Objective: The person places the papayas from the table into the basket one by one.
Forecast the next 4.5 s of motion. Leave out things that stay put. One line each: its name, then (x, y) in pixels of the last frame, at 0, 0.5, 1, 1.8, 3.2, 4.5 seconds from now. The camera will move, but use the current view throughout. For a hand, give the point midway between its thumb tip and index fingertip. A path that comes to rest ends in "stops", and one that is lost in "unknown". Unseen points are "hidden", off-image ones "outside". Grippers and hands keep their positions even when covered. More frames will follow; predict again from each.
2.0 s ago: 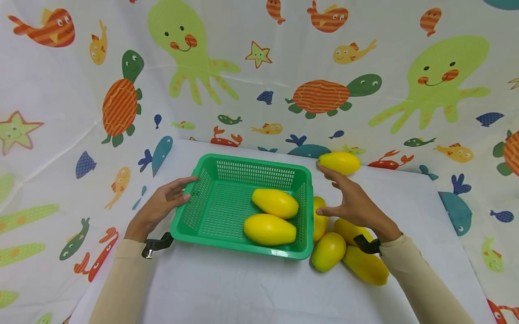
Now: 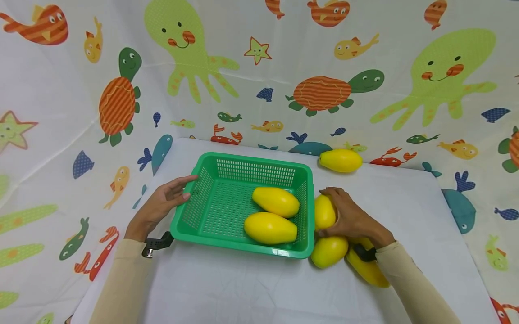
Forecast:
yellow papaya: (324, 213) (328, 206) (331, 197) (313, 191) (268, 196) (243, 210)
right hand: (315, 213) (322, 205) (325, 195) (305, 191) (259, 197) (232, 212)

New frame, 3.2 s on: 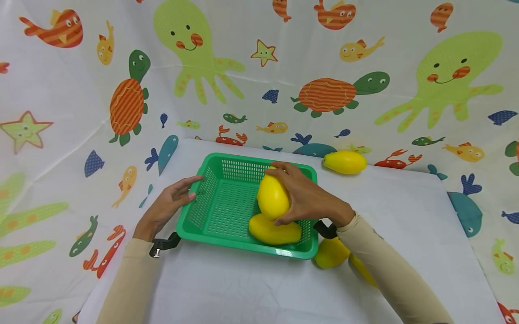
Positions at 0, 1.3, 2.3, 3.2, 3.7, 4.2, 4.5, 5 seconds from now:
yellow papaya: (273, 196) (248, 210) (233, 220) (228, 220) (232, 214) (228, 214) (221, 214) (216, 213)
right hand: (264, 197) (238, 211) (223, 223) (219, 221) (227, 214) (225, 212) (223, 212) (220, 212)

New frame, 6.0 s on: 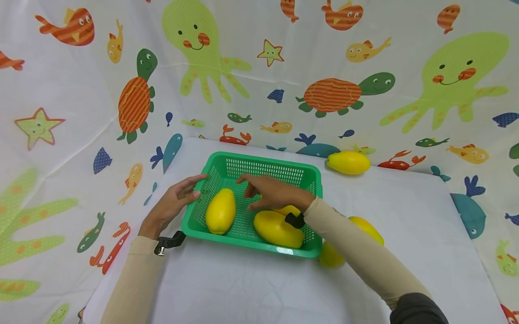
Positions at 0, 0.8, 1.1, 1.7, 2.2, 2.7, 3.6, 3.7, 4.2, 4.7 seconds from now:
yellow papaya: (349, 162) (349, 162) (349, 162) (349, 162) (349, 162) (349, 162) (345, 165) (344, 167) (344, 174) (340, 161)
right hand: (237, 198) (272, 166) (287, 156) (314, 149) (330, 149) (340, 154) (343, 164) (342, 166) (340, 173) (338, 162)

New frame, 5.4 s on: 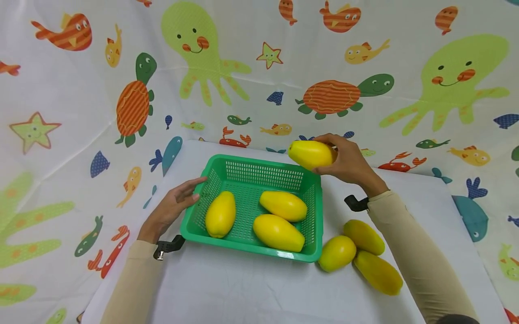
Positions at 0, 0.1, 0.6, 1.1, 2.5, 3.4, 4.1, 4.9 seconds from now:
yellow papaya: (312, 155) (306, 156) (277, 161) (257, 166) (242, 179) (242, 186) stops
right hand: (310, 155) (303, 156) (274, 161) (254, 166) (237, 180) (233, 183) (234, 185) (262, 173)

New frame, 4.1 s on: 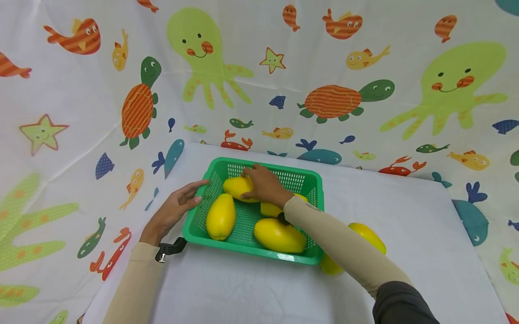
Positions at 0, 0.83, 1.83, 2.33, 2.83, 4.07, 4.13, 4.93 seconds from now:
yellow papaya with a greenish tip: (334, 261) (334, 261) (334, 261) (334, 261) (334, 261) (339, 258) (339, 258) (348, 249)
right hand: (236, 187) (264, 176) (322, 195) (322, 218) (326, 238) (322, 258) (322, 258) (332, 249)

